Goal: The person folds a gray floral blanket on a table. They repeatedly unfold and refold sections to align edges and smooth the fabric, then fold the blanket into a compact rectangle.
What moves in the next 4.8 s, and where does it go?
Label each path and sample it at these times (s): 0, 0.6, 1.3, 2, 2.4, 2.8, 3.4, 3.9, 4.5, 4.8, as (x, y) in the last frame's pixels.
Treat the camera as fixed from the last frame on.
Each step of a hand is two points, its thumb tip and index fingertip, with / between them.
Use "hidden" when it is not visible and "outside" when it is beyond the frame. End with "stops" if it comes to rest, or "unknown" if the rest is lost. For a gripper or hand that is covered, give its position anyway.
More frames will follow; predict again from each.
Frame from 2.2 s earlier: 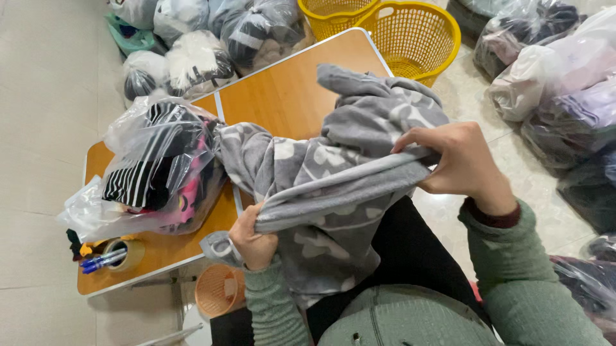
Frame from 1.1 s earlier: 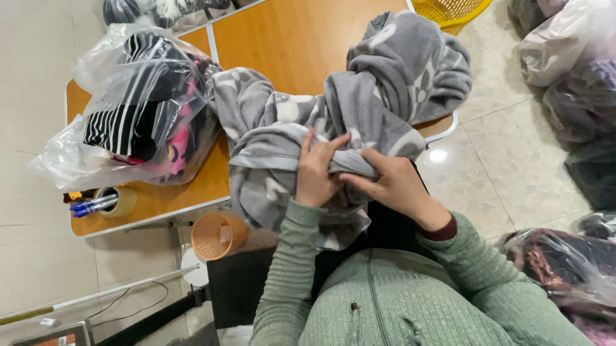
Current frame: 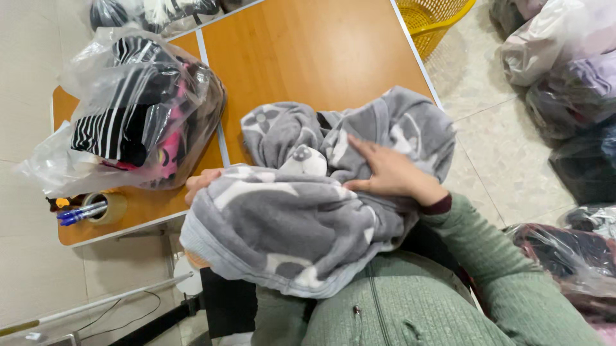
gray floral blanket: (318, 192) (326, 161) (313, 148) (303, 156) (338, 163) (346, 180) (358, 177) (355, 173) (387, 183) (359, 180)
left hand: (241, 154)/(224, 145) (181, 109)/(158, 100) (156, 83)/(130, 71) (144, 91)/(122, 79) (206, 96)/(192, 73) (360, 147)/(344, 114) (362, 160)/(343, 127) (340, 144)/(333, 135) (332, 152)/(324, 140) (256, 137)/(253, 131)
right hand: (346, 180)/(348, 127) (489, 130)/(492, 109) (406, 146)/(392, 120) (366, 173)/(353, 162) (445, 109)/(439, 88) (386, 145)/(387, 127) (415, 171)/(409, 153) (421, 195)/(417, 163) (567, 128)/(538, 116) (467, 135)/(440, 126)

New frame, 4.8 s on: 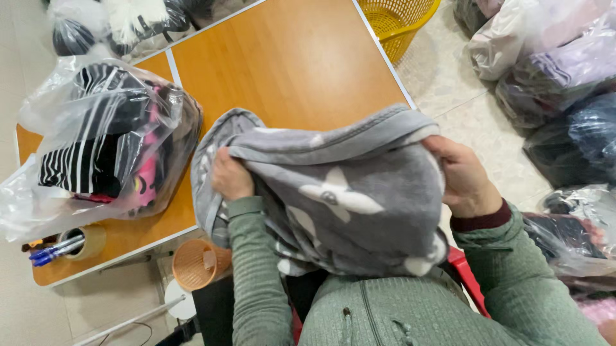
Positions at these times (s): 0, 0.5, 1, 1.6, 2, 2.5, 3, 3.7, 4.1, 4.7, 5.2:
gray floral blanket: (332, 187) (313, 185) (303, 182) (309, 183) (303, 182) (303, 184) (312, 182) (305, 195) (302, 190) stops
left hand: (228, 154)/(224, 149) (283, 155)/(274, 148) (319, 178)/(314, 167) (268, 183)/(266, 167) (255, 172)/(240, 172) (254, 172)/(239, 172) (229, 177)/(216, 176) (240, 191)/(225, 177) (260, 209)/(252, 193) (288, 204)/(285, 189) (339, 185)/(338, 178)
right hand: (427, 135)/(402, 128) (390, 137)/(381, 139) (355, 194)/(384, 151) (385, 133)/(390, 116) (348, 180)/(378, 126) (360, 200)/(365, 193) (435, 99)/(442, 106) (382, 181)/(401, 168) (403, 181)/(432, 173) (390, 193)/(388, 172) (400, 214)/(393, 176)

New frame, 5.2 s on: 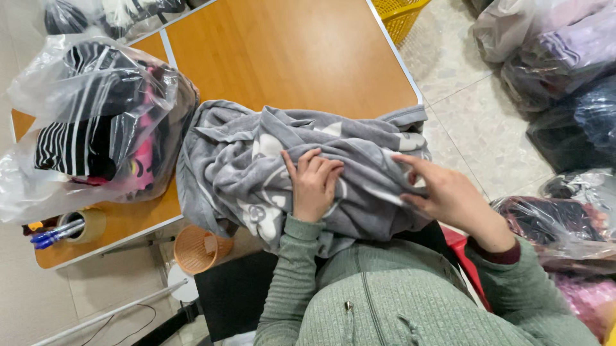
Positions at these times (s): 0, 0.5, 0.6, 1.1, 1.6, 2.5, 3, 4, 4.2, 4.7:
gray floral blanket: (303, 173) (320, 172) (323, 174) (314, 174) (295, 171) (290, 173) (291, 170) (303, 175) (303, 175) (298, 168)
left hand: (343, 171)/(342, 163) (312, 170)/(307, 164) (309, 173)/(304, 167) (294, 171)/(281, 158) (327, 207)/(317, 197) (283, 181)/(264, 156) (235, 187)/(234, 180) (274, 177)/(267, 174) (267, 178)/(259, 173) (314, 174)/(319, 161)
right hand: (406, 201)/(400, 162) (477, 211)/(486, 203) (493, 238)/(501, 222) (411, 168)/(427, 139) (323, 179)/(331, 169) (348, 216)/(343, 208) (351, 204)/(345, 185) (379, 171)/(399, 161) (384, 154)/(392, 148) (354, 190)/(354, 166)

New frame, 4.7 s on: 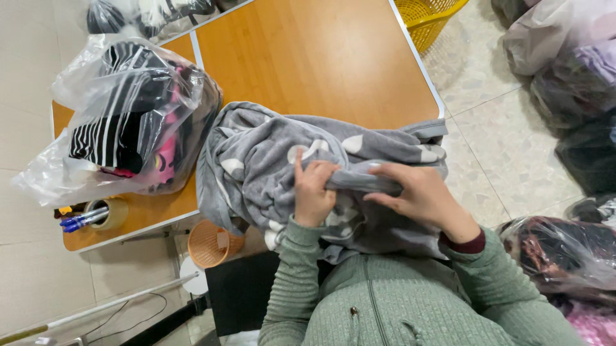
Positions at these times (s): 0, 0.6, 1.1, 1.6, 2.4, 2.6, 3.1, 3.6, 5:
gray floral blanket: (318, 173) (341, 176) (337, 181) (327, 176) (313, 181) (311, 180) (308, 178) (305, 183) (310, 184)
left hand: (333, 179)/(339, 167) (340, 190)/(310, 149) (297, 195)/(284, 181) (350, 200)/(346, 166) (319, 207)/(314, 192) (319, 193)/(309, 175) (334, 205)/(344, 188) (314, 206)/(313, 200) (248, 182)/(255, 184)
right hand: (373, 198)/(374, 174) (528, 135)/(526, 147) (499, 166)/(512, 167) (395, 148)/(398, 134) (384, 173)/(386, 170) (385, 223)/(384, 218) (376, 168)/(378, 148) (387, 181)/(388, 169) (397, 148)/(401, 132)

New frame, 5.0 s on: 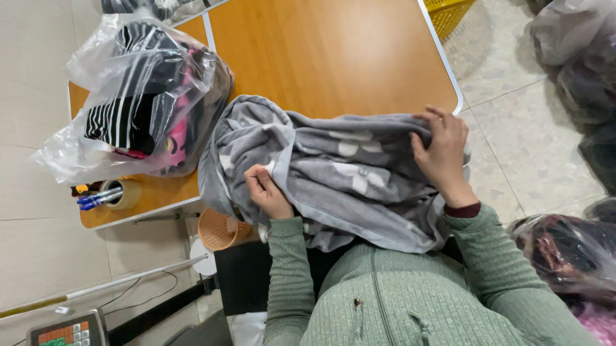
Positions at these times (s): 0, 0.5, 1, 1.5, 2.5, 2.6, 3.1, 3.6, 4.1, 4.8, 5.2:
gray floral blanket: (322, 173) (330, 171) (332, 174) (330, 167) (328, 168) (326, 169) (330, 173) (337, 173) (332, 168) (324, 163) (327, 158)
left hand: (260, 169)/(266, 171) (231, 176)/(241, 169) (344, 154)/(343, 143) (322, 144)/(318, 140) (364, 152)/(349, 125) (356, 145)/(361, 131) (243, 113)/(228, 109) (348, 153)/(351, 122) (292, 135)/(293, 122) (254, 96)/(223, 71) (335, 179)/(319, 174)
right hand: (413, 138)/(419, 121) (359, 228)/(358, 214) (363, 171)/(366, 159) (426, 56)/(414, 49) (379, 156)/(376, 145) (376, 159)/(371, 150) (402, 167)/(409, 141) (385, 140)/(391, 142) (386, 62)/(402, 44) (437, 97)/(443, 76) (468, 123)/(467, 108)

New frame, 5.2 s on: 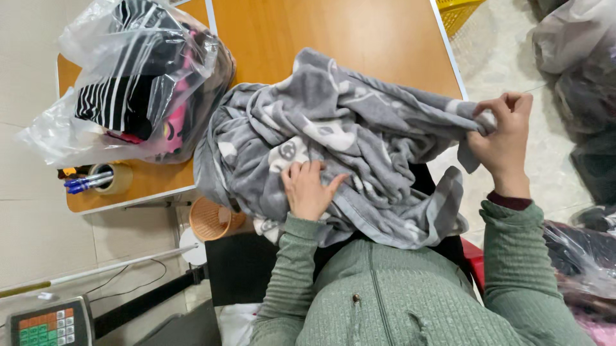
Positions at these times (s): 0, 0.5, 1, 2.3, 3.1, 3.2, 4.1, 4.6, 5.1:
gray floral blanket: (332, 154) (337, 156) (334, 163) (319, 156) (320, 161) (321, 161) (329, 158) stops
left hand: (340, 175)/(323, 169) (325, 168)/(307, 161) (274, 141)/(277, 142) (351, 156)/(358, 149) (397, 196)/(394, 158) (396, 191)/(399, 161) (392, 192)/(404, 175) (389, 175)/(387, 160) (397, 184)/(387, 168)
right hand: (477, 129)/(478, 114) (534, 126)/(534, 117) (446, 158)/(459, 134) (393, 185)/(406, 172) (411, 187)/(419, 180) (415, 188)/(422, 180) (419, 181)/(423, 160) (413, 193)/(412, 163) (414, 172)/(402, 163)

